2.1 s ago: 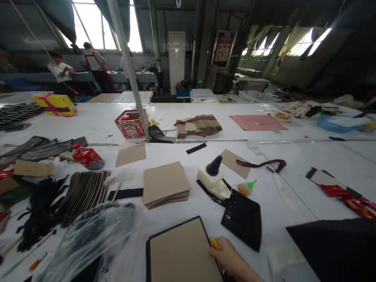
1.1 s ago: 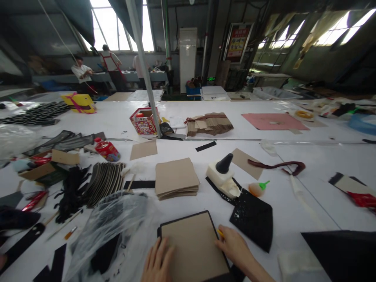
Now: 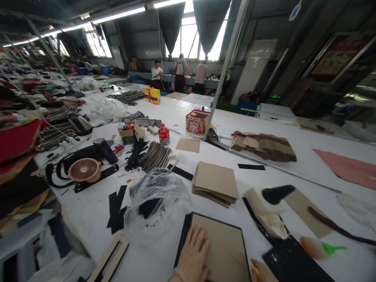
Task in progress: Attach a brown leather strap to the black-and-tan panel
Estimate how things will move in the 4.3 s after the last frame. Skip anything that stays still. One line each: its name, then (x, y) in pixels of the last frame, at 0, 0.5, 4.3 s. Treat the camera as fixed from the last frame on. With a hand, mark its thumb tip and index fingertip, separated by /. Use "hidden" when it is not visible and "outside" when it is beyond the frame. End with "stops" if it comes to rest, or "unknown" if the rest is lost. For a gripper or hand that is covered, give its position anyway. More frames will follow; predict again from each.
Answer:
stack of black-and-tan panels: (216, 251) (216, 251) (218, 260)
yellow-handled glue brush: (242, 255) (260, 236) outside
left hand: (215, 274)/(212, 242) (221, 276)/(218, 246) (197, 251)/(187, 259)

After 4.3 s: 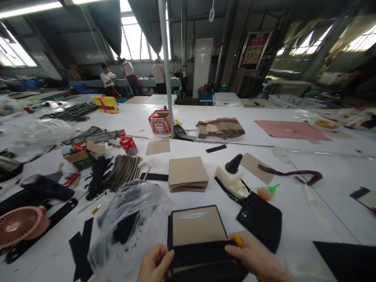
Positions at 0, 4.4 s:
stack of black-and-tan panels: (200, 244) (204, 232)
yellow-handled glue brush: (238, 240) (248, 190)
left hand: (173, 250)/(168, 262) (184, 233)/(185, 218)
right hand: (229, 250)/(230, 252) (248, 176)/(252, 179)

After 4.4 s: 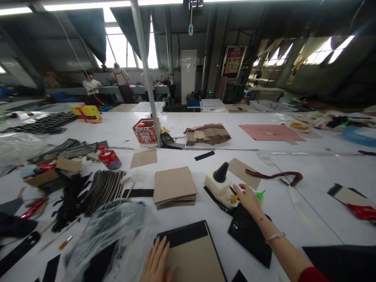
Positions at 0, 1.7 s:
stack of black-and-tan panels: (191, 257) (187, 268)
left hand: (169, 261)/(169, 242) (162, 258)/(148, 257)
right hand: (234, 184)/(238, 186) (206, 236)/(213, 238)

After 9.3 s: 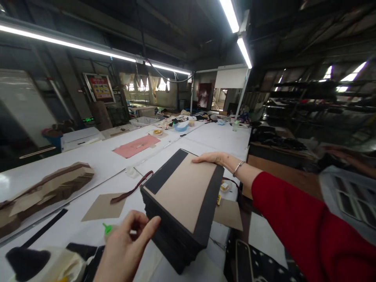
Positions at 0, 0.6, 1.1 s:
stack of black-and-tan panels: (181, 200) (186, 195) (189, 191)
left hand: (159, 217)/(151, 225) (197, 200)/(192, 191) (195, 203)/(192, 190)
right hand: (193, 161)/(195, 169) (192, 161)/(195, 167) (235, 195)/(237, 203)

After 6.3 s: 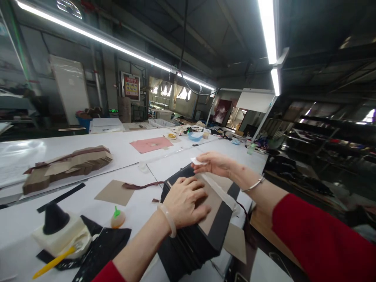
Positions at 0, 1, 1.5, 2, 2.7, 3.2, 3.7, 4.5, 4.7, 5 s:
stack of black-and-tan panels: (197, 215) (198, 203) (198, 204) (197, 206) (189, 178) stops
brown leather strap: (144, 186) (144, 186) (144, 186) (144, 186) (144, 186) (157, 183) (156, 169) (184, 155) (188, 149) (199, 147)
long white fabric strip: (219, 190) hidden hidden (254, 174) (176, 158) hidden hidden hidden (178, 160) (182, 163)
left hand: (211, 209)/(209, 200) (212, 208)/(210, 199) (214, 210)/(212, 199) (214, 210)/(212, 200) (146, 179)/(146, 172) (148, 190)/(148, 186) (151, 170)/(148, 175) (192, 150)/(193, 149) (192, 146)/(190, 143) (182, 156)/(179, 159)

